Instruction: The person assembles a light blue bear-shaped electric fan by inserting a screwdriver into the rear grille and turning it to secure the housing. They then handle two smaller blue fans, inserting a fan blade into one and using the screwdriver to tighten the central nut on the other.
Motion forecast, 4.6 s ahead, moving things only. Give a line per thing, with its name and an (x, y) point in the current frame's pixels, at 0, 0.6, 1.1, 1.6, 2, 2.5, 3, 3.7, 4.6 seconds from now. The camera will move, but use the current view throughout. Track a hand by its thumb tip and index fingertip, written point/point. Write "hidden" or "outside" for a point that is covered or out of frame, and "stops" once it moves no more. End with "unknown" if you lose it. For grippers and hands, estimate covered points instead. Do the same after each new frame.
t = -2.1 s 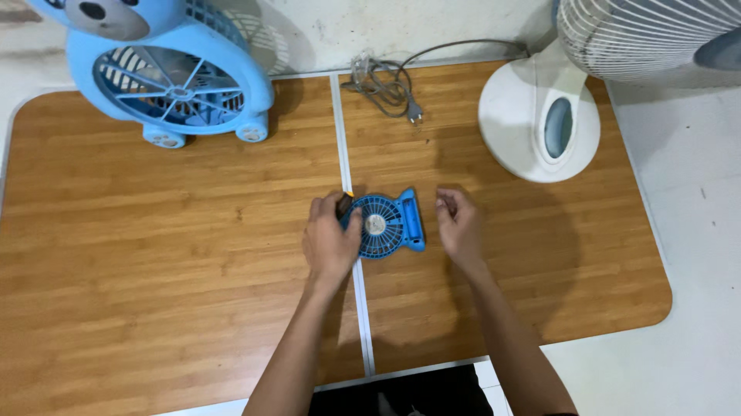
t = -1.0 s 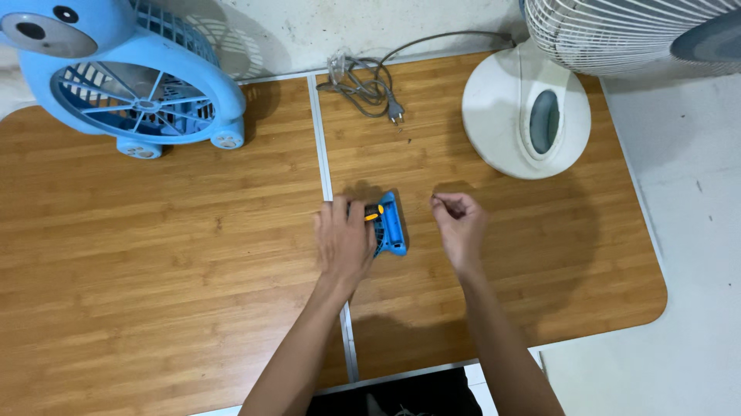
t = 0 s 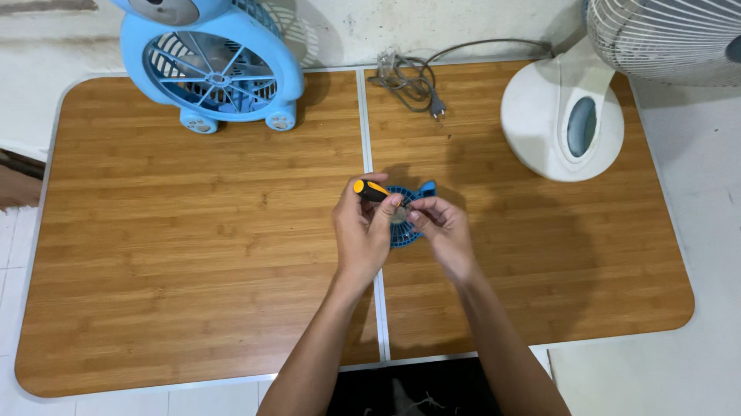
black and yellow screwdriver: (375, 192) (376, 200) (415, 167) (421, 168) (422, 169) (418, 170) (424, 175) stops
left hand: (396, 195)/(384, 177) (398, 200)/(386, 184) (420, 173)/(410, 158) (424, 174)/(416, 157) (426, 177)/(418, 160) (424, 179)/(418, 162) (426, 181)/(421, 174) stops
right hand: (412, 213)/(410, 207) (407, 214)/(404, 208) (419, 193)/(426, 186) (421, 190)/(425, 180) (421, 189)/(423, 180) (424, 197)/(425, 176) (430, 182)/(435, 159) (430, 168)/(424, 159) (417, 179)/(427, 159)

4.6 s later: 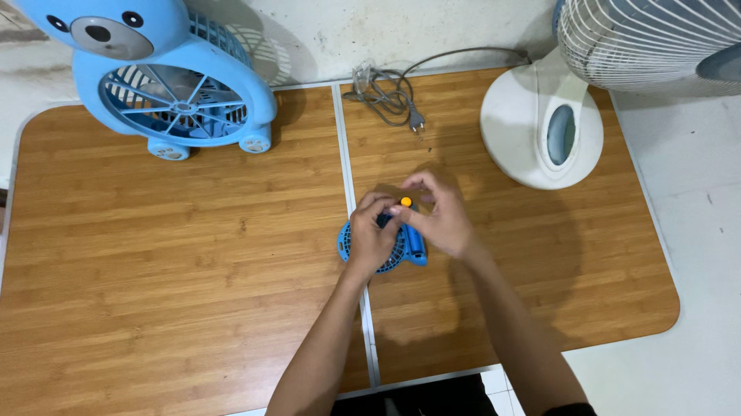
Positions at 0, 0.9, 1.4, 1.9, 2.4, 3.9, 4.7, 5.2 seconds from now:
right hand: (396, 212)/(405, 190) (402, 206)/(413, 193) (409, 207)/(395, 194) (402, 201)/(415, 194) (409, 205)/(396, 191) (401, 203)/(395, 196) (404, 198)/(402, 190) (404, 210)/(400, 195)

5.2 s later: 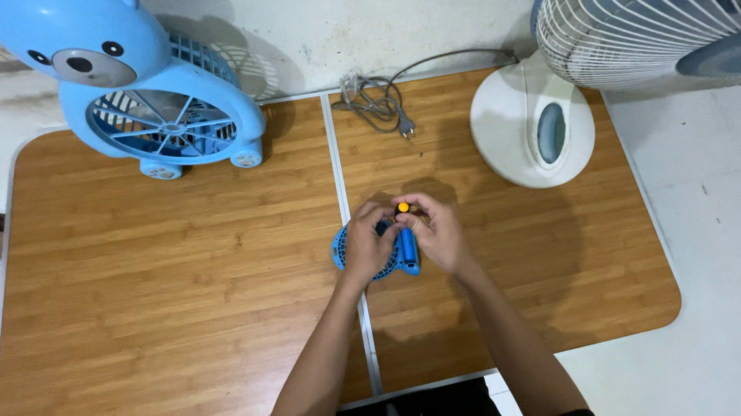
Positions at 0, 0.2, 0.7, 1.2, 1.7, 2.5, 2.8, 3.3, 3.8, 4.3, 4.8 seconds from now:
black and yellow screwdriver: (402, 211) (402, 211) (400, 210) (402, 213) (401, 211) (403, 213) (401, 214) (402, 212) (386, 200) (372, 185) (372, 196)
left hand: (403, 223)/(396, 213) (402, 224)/(395, 214) (397, 224)/(396, 212) (403, 224)/(396, 214) (400, 223)/(397, 212) (402, 224)/(398, 212) (401, 225)/(397, 209) (396, 224)/(396, 212) (394, 215)/(385, 218) (389, 190)/(384, 188) (386, 197)/(380, 193)
right hand: (400, 217)/(395, 202) (398, 215)/(399, 203) (394, 212)/(401, 200) (417, 214)/(392, 201) (411, 209)/(393, 197) (408, 217)/(390, 195) (410, 216)/(396, 202) (405, 213)/(397, 198) (436, 200)/(431, 185) (429, 193)/(427, 186) (422, 164)/(426, 159)

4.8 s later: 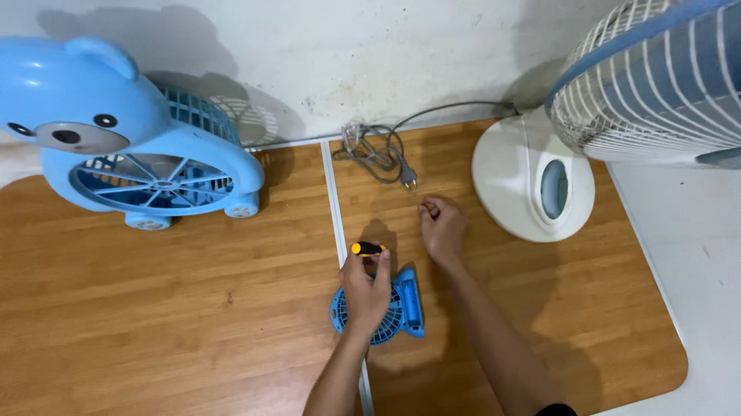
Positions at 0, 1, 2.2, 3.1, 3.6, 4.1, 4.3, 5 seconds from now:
black and yellow screwdriver: (369, 248) (348, 288) (308, 309) (305, 303) (311, 293) (317, 295) (322, 292) (327, 293)
tiny dark screw: (423, 206) (381, 290) (333, 322) hidden hidden hidden hidden hidden
left hand: (385, 251)/(378, 246) (368, 293)/(358, 279) (329, 316)/(321, 306) (314, 308)/(309, 303) (321, 301)/(317, 298) (324, 303)/(319, 293) (326, 304)/(320, 284) (321, 316)/(316, 284)
right hand: (422, 207)/(427, 202) (391, 280)/(404, 257) (347, 307)/(356, 285) (346, 303)/(334, 287) (346, 305)/(339, 293) (348, 305)/(341, 295) (350, 303)/(344, 287) (332, 299)/(325, 282)

